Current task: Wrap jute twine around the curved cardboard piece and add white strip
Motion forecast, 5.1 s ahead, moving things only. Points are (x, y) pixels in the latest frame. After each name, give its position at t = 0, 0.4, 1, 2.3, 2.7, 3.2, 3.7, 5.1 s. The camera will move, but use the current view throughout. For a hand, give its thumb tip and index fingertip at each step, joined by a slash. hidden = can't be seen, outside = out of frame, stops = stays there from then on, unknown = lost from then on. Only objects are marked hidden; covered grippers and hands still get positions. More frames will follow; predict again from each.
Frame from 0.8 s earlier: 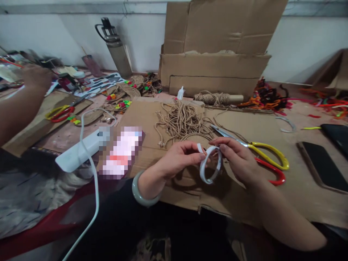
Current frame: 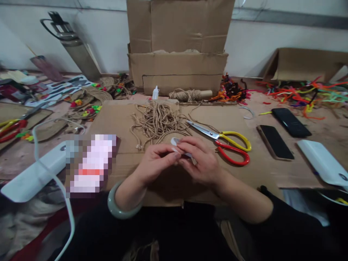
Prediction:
white tape roll: (181, 148) (182, 146) (203, 151) (196, 160) (196, 159) (194, 159) (194, 159) (206, 159)
curved twine-covered cardboard piece: (170, 138) (170, 138) (178, 138) (177, 133) (178, 132) (180, 131) (178, 129) (191, 133)
left hand: (180, 155)/(182, 155) (181, 159)/(189, 151) (162, 137)/(160, 131) (170, 137)/(163, 125) (171, 134)/(167, 128) (172, 130)/(169, 130) (171, 126)/(166, 122) (184, 144)/(185, 133)
right hand: (182, 157)/(176, 148) (187, 152)/(184, 151) (208, 130)/(208, 133) (192, 141)/(192, 144) (191, 141)/(192, 144) (190, 141)/(190, 144) (190, 141)/(190, 144) (193, 139)/(190, 143)

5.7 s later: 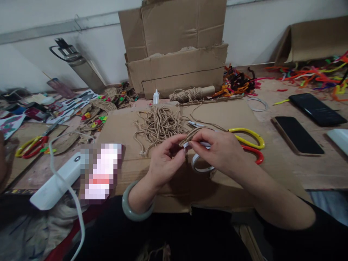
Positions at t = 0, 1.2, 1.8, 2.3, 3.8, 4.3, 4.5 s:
white tape roll: (203, 159) (202, 158) (204, 159) (208, 159) (200, 169) (204, 167) (205, 168)
curved twine-covered cardboard piece: (191, 135) (189, 135) (190, 135) (191, 139) (187, 144) stops
left hand: (186, 150)/(186, 137) (185, 146)/(182, 140) (187, 147)/(183, 141) (189, 150)/(183, 142) (186, 152)/(184, 161) stops
right hand: (192, 141)/(193, 144) (195, 140)/(197, 143) (194, 138)/(197, 135) (192, 140)/(192, 133) (196, 151)/(193, 151) (195, 153)/(197, 157) (194, 149)/(197, 152)

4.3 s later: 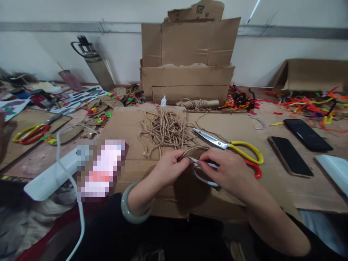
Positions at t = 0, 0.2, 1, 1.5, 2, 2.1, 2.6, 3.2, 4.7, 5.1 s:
left hand: (189, 160)/(187, 168) (190, 159)/(188, 167) (192, 158)/(187, 168) (192, 157)/(186, 166) (191, 157)/(183, 167) (192, 157)/(183, 167) (189, 157)/(185, 167) (193, 159)/(191, 165) (187, 156)/(190, 162) (188, 157)/(192, 161)
right hand: (200, 160)/(201, 164) (200, 156)/(201, 159) (198, 153)/(201, 155) (195, 154)/(198, 157) (197, 156)/(198, 157) (198, 155)/(200, 153) (201, 152)/(201, 146) (198, 154)/(199, 149) (201, 155)/(200, 141) (201, 151)/(200, 140)

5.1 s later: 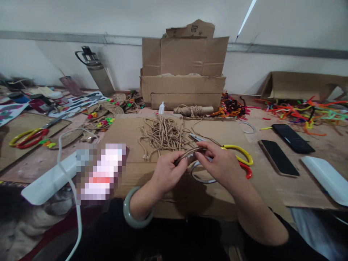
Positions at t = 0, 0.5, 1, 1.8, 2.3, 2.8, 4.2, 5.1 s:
left hand: (186, 159)/(190, 163) (190, 161)/(192, 166) (185, 157)/(187, 162) (189, 160)/(191, 162) (191, 161)/(192, 163) (189, 162)/(189, 171) (189, 159)/(192, 167) (190, 159)/(194, 159)
right hand: (197, 153)/(196, 143) (194, 159)/(193, 152) (198, 155)/(200, 151) (199, 153)/(201, 153) (201, 152)/(202, 150) (194, 157)/(197, 152) (197, 154)/(198, 158) (199, 152)/(201, 149)

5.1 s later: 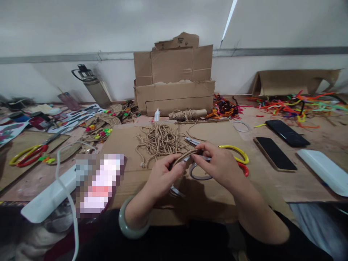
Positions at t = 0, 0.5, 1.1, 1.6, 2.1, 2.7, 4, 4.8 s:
white tape roll: (201, 170) (194, 166) (200, 170) (200, 171) (194, 160) (196, 159) (198, 158) (196, 169)
curved twine-covered cardboard piece: (184, 157) (177, 152) (178, 156) (179, 158) (177, 153) (177, 156) (178, 156) (172, 183)
left hand: (184, 163)/(188, 162) (176, 157)/(179, 163) (179, 160)/(181, 166) (182, 161)/(184, 165) (176, 158)/(180, 162) (178, 159)/(181, 164) (178, 160)/(181, 164) (186, 164)/(183, 169)
right hand: (193, 155)/(195, 152) (187, 156)/(189, 147) (190, 153)/(192, 150) (187, 157)/(194, 154) (189, 154)/(191, 153) (190, 152)/(194, 154) (193, 150)/(196, 154) (189, 158)/(191, 164)

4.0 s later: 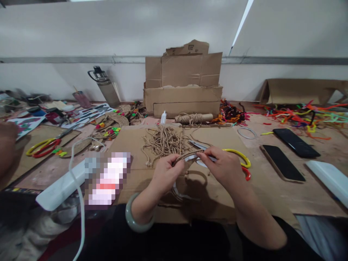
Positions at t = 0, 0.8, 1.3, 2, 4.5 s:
white tape roll: (204, 161) (202, 172) (200, 172) (197, 161) (189, 162)
curved twine-covered cardboard piece: (184, 157) (177, 183) (176, 189) (180, 195) (204, 187)
scissors with yellow and red handles: (221, 154) (221, 154) (221, 154) (219, 154) (231, 186)
left hand: (184, 161)/(187, 165) (192, 165)/(189, 170) (193, 166)/(189, 173) (186, 157)/(184, 164) (182, 154)/(179, 154)
right hand: (200, 153)/(202, 157) (196, 160)/(197, 166) (195, 161)/(193, 167) (215, 152)/(214, 150) (228, 193)/(218, 188)

